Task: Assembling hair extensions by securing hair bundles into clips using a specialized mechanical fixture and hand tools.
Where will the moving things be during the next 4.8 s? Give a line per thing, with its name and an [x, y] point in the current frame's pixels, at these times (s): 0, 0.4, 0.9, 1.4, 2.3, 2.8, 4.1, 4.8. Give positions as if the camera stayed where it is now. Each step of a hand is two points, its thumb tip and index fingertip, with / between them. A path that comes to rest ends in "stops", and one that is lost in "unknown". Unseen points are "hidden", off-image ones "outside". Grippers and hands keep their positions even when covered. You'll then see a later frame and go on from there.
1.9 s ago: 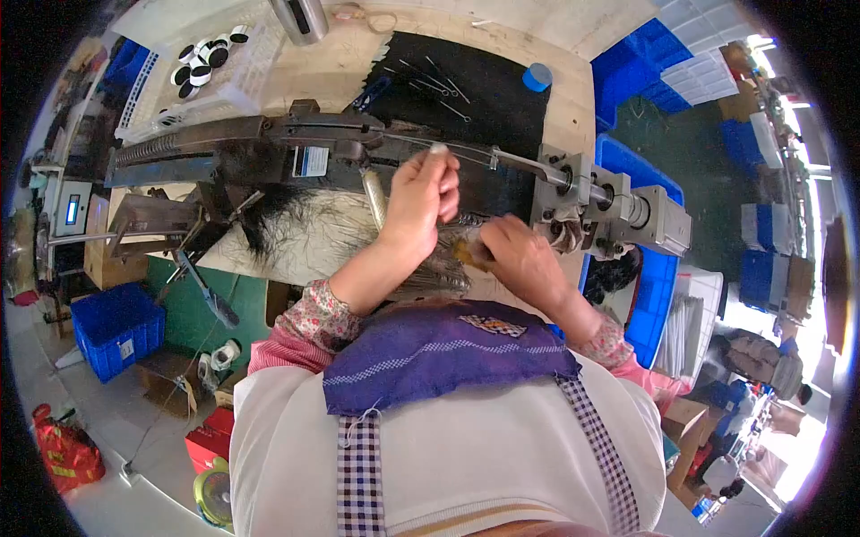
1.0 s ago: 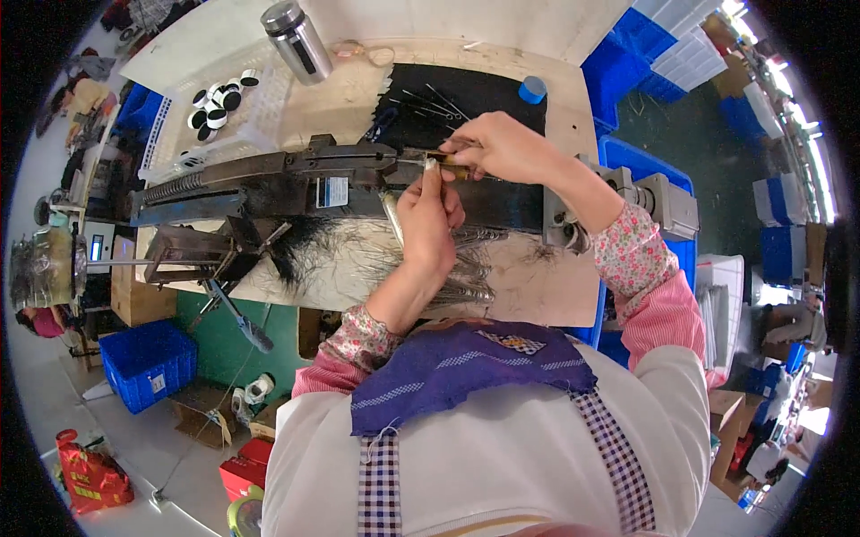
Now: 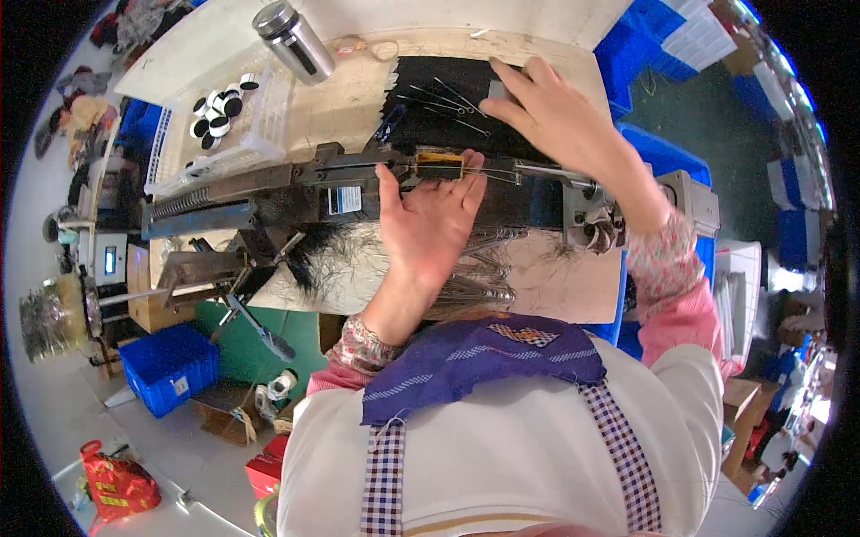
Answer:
small yellow bristle tray: [439, 164] [441, 169] [443, 165] [439, 168] [425, 162] [459, 177] [498, 213] [498, 213]
flat gray metal comb plate: [499, 94] [456, 155] [443, 154] [446, 153] hidden hidden [572, 250] [481, 172]
silver clamp lever: [407, 224] [407, 224] [407, 224] [407, 224] [407, 224] [407, 224] [407, 224] [431, 216]
looped wire brush stem: [494, 172] [494, 172] [494, 172] [494, 172] [494, 172] [494, 172] [494, 172] [466, 159]
looped wire brush stem: hidden hidden hidden hidden hidden hidden [520, 213] [480, 245]
left hand: [376, 161]/[451, 146] [383, 183]/[449, 157] [385, 171]/[445, 157] [381, 180]/[440, 163] [378, 179]/[425, 185] [431, 185]/[451, 175] [473, 272]/[466, 206] [458, 240]/[472, 256]
right hand: [487, 109]/[487, 74] [478, 156]/[464, 145] [469, 154]/[458, 145] [465, 155]/[455, 144] [469, 182]/[465, 162] [513, 251]/[506, 228] [555, 251]/[561, 231] [502, 173]/[488, 159]

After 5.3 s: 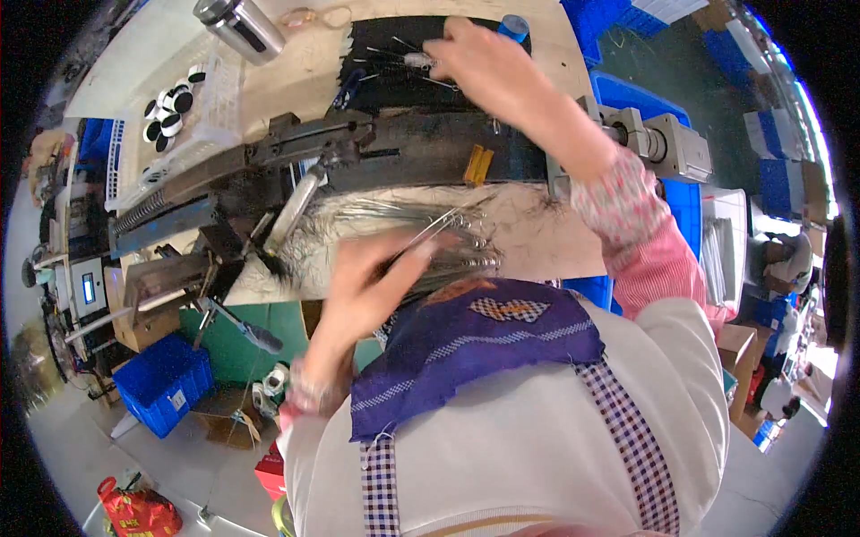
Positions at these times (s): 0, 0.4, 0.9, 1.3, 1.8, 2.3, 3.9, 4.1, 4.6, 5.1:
small yellow bristle tray: [477, 165] [477, 165] [477, 165] [477, 165] [467, 166] [511, 208] hidden [403, 119] [408, 129] [405, 130]
flat gray metal comb plate: [419, 59] [458, 122] [377, 124] [368, 134] [465, 150] [526, 194] [385, 149] [403, 101] [407, 115] [409, 116]
silver clamp lever: [296, 208] [296, 208] [296, 208] [371, 197] [380, 201] stops
looped wire brush stem: [433, 230] [422, 112] [423, 117] [423, 121] stops
left hand: [431, 248]/[440, 239] [431, 139]/[425, 138] [360, 192]/[388, 210] [395, 191]/[378, 180] [245, 238]/[271, 232] [478, 135]/[486, 168] [332, 118]/[400, 96] [327, 135]/[418, 111] [344, 142]/[414, 115] [343, 138]/[414, 117]
right hand: [445, 67]/[439, 50] [463, 124]/[460, 108] [402, 122]/[387, 113] [397, 134]/[383, 126] [482, 151]/[472, 141] [526, 194]/[529, 184] [448, 133]/[399, 108] [433, 99]/[413, 80] [435, 114]/[421, 103] [442, 115]/[429, 106]

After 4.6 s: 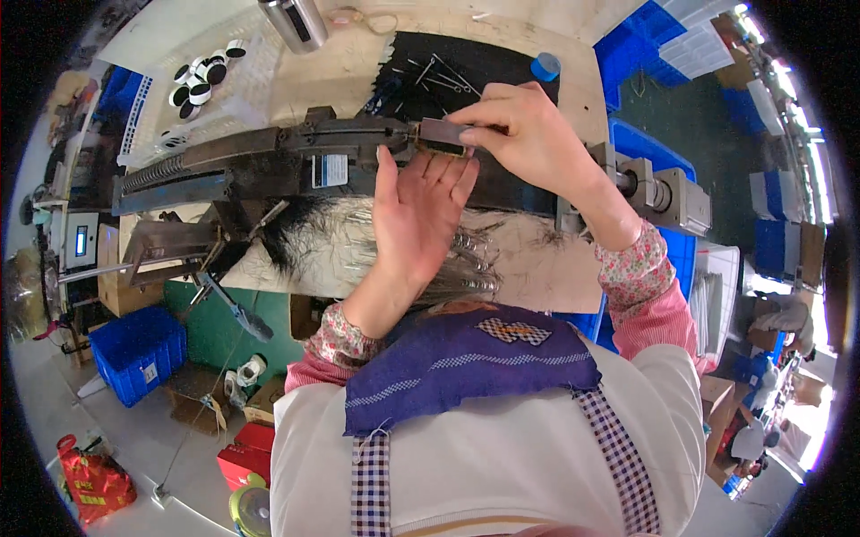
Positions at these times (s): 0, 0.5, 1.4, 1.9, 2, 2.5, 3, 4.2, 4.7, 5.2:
small yellow bristle tray: [441, 145] [438, 145] [440, 142] [423, 134] [426, 135] [477, 172] [468, 172] stops
flat gray metal comb plate: [443, 132] [445, 133] [446, 130] hidden hidden hidden hidden [502, 155] [450, 102] [482, 140]
silver clamp lever: [408, 208] [408, 208] [408, 208] [408, 208] [408, 208] [408, 208] [408, 208] [417, 167] [317, 199] [317, 199]
blue-handled feeder lever: [251, 322] [251, 322] [251, 322] [251, 322] [251, 322] [251, 322] [206, 336] [249, 332] stops
looped wire brush stem: hidden hidden hidden hidden hidden hidden hidden hidden [443, 240] [455, 132]
left hand: [380, 145]/[449, 133] [380, 141]/[449, 135] [371, 146]/[440, 136] [367, 145]/[430, 147] [372, 138]/[426, 149] [457, 165]/[465, 163] [212, 326]/[167, 336] [441, 194]/[469, 230] [439, 259]/[438, 253] [440, 161]/[441, 153]
right hand: [470, 136]/[458, 123] [476, 138]/[465, 127] [478, 136]/[467, 124] [471, 172]/[465, 140] [465, 169]/[469, 145] [479, 275]/[471, 257] [443, 285]/[443, 270] [511, 154]/[496, 137] [480, 110]/[470, 95] [478, 152]/[477, 134]

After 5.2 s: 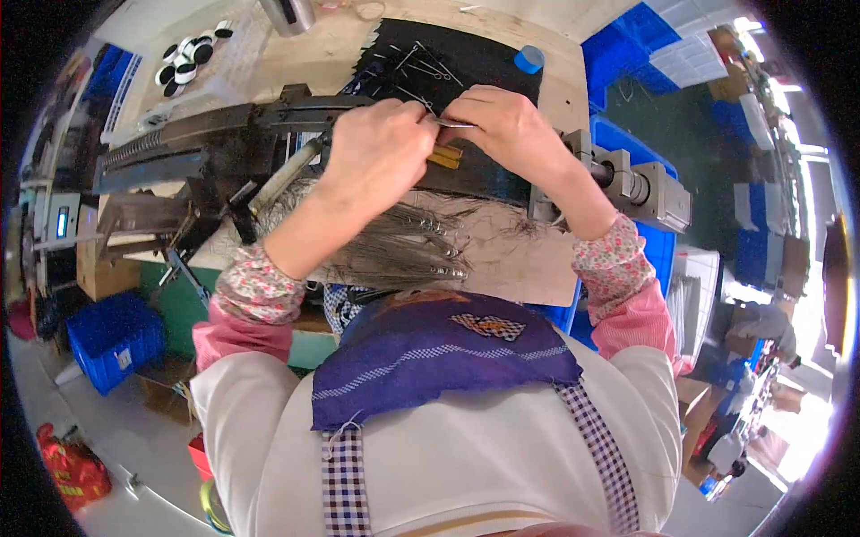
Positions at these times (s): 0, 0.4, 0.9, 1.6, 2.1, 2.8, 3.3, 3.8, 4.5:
small yellow bristle tray: [445, 156] [445, 156] [452, 166] [460, 176] [523, 255] [442, 123] [414, 120] stops
flat gray metal comb plate: [457, 124] [400, 113] [398, 121] [485, 190] [538, 241] [460, 93] [470, 60] [411, 112] [433, 87]
silver clamp lever: [286, 176] [286, 176] [368, 181] stops
looped wire brush stem: [430, 114] [387, 111] [417, 117] [462, 128] stops
left hand: [413, 143]/[415, 134] [375, 189]/[402, 200] [392, 180]/[385, 174] [232, 208]/[246, 208] [464, 131]/[467, 155] [413, 122]/[435, 141] [347, 111]/[434, 115] [353, 123]/[419, 111] [331, 126]/[406, 125]
right hand: [453, 135]/[453, 116] [395, 121]/[399, 107] [398, 128]/[401, 120] [468, 169]/[482, 159] [533, 246]/[531, 233] [447, 113]/[432, 101] [483, 83]/[472, 49] [440, 116]/[430, 106] [456, 112]/[454, 91]

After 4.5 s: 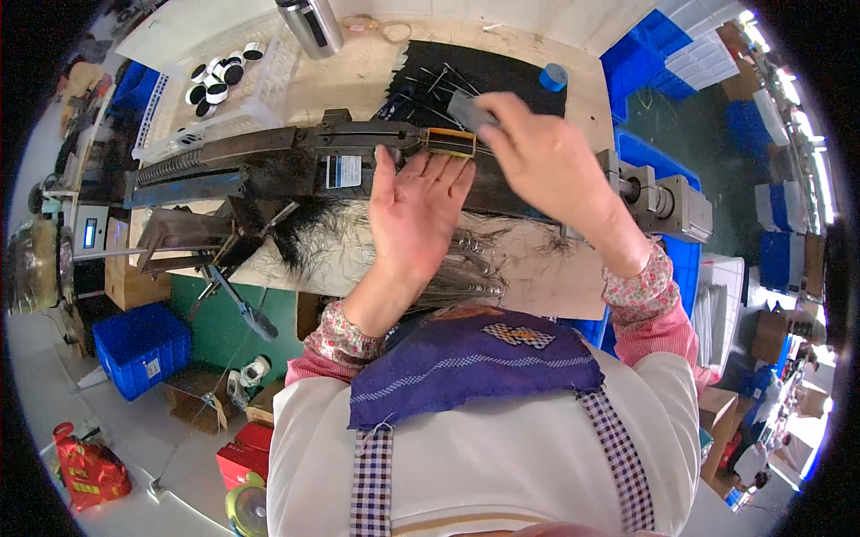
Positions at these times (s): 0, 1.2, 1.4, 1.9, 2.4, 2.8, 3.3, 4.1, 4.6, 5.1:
small yellow bristle tray: [450, 142] [481, 176] [481, 176] [481, 176] [481, 176] [481, 176] [481, 176] [481, 176] [478, 164] [530, 278]
flat gray metal comb plate: [469, 111] [493, 242] [534, 235] [535, 217] [505, 156] [478, 129] [492, 146] [423, 140] [487, 204] [537, 263]
silver clamp lever: [413, 205] [413, 205] [413, 205] [413, 205] [424, 174] [333, 193] [333, 193] [407, 203] stops
blue-handled feeder lever: [257, 321] [225, 302] [206, 326] [256, 323] stops
looped wire brush stem: [498, 151] [498, 151] [498, 151] [488, 149] [481, 147] [449, 110] hidden hidden hidden hidden
looped wire brush stem: hidden hidden hidden hidden hidden [413, 261] [471, 133] [458, 143] [448, 150] [448, 150]
left hand: [373, 149]/[444, 148] [235, 296]/[197, 287] [220, 319]/[183, 326] [488, 271]/[491, 263] [451, 205]/[466, 230] [400, 279]/[415, 283] [450, 157]/[459, 146] [428, 211]/[408, 204] [271, 218]/[291, 218] [517, 156]/[520, 179]
right hand: [491, 136]/[489, 115] [498, 247]/[497, 228] [524, 242]/[522, 222] [501, 215]/[499, 197] [523, 157]/[504, 137] [505, 138]/[499, 127] [494, 149]/[494, 139] [434, 146]/[433, 142] [492, 156]/[499, 149] [539, 271]/[543, 261]

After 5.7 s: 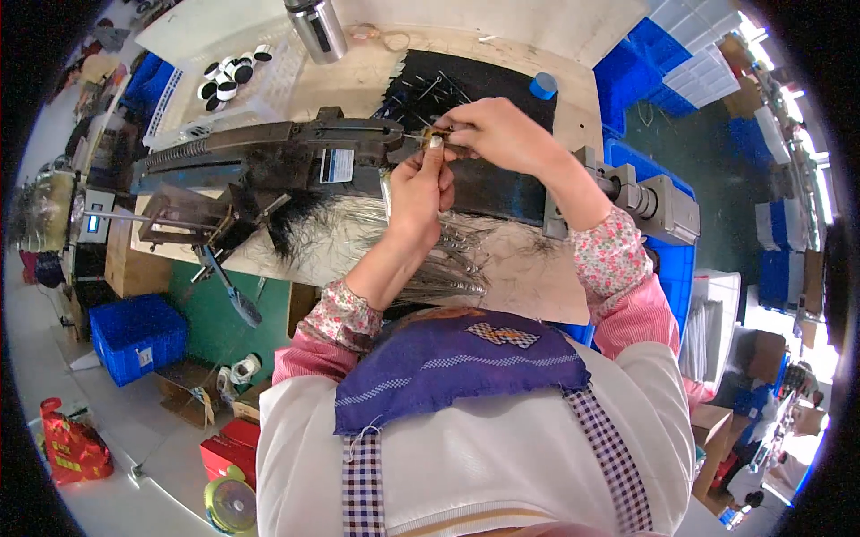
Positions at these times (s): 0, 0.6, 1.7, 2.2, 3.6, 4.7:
small yellow bristle tray: [434, 136] [432, 135] [431, 132] [432, 138] [425, 140] [469, 170]
flat gray metal comb plate: [457, 128] [481, 80] hidden [440, 131] hidden hidden
blue-handled feeder lever: [245, 307] [245, 307] [245, 307] [245, 307] [245, 307] [213, 310]
left hand: [435, 140]/[451, 158] [379, 128]/[456, 134] [372, 137]/[436, 136] [365, 137]/[433, 132] [382, 129]/[423, 142] [225, 304]/[188, 306]
right hand: [454, 136]/[443, 127] [488, 98]/[484, 73] [458, 160]/[445, 151] [467, 135]/[458, 129] [451, 154]/[459, 138] [518, 204]/[521, 195]

